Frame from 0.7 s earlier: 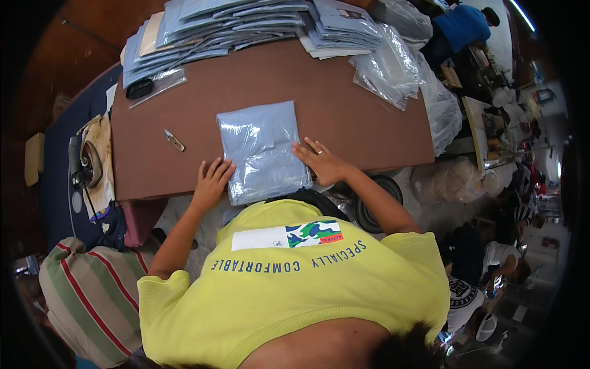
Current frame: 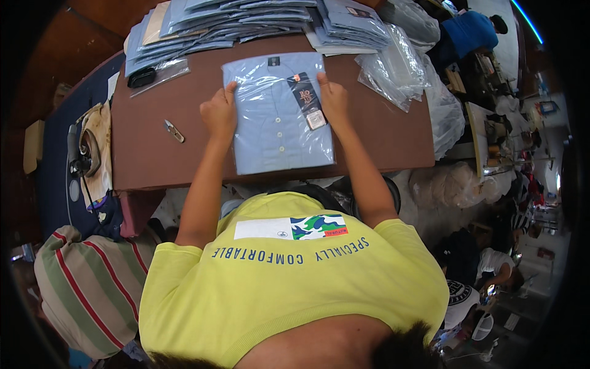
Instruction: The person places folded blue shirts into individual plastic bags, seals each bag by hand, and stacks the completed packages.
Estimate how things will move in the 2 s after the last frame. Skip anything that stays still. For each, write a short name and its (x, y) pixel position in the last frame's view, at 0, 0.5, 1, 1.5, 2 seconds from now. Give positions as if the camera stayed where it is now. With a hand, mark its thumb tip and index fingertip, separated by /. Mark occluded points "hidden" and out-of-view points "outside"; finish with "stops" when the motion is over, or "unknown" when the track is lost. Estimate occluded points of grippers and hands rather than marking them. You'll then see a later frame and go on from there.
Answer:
folded blue shirt in clear plastic bag: (279, 113) (272, 112) (271, 113) (290, 121) (369, 21)
left hand: (234, 88)/(227, 95) (281, 111)/(274, 92) (280, 111)/(272, 94) (266, 115)/(255, 102) (255, 142)/(249, 129)
right hand: (316, 81)/(321, 93) (282, 110)/(287, 90) (282, 109)/(286, 91) (308, 111)/(307, 106) (382, 28)/(387, 30)

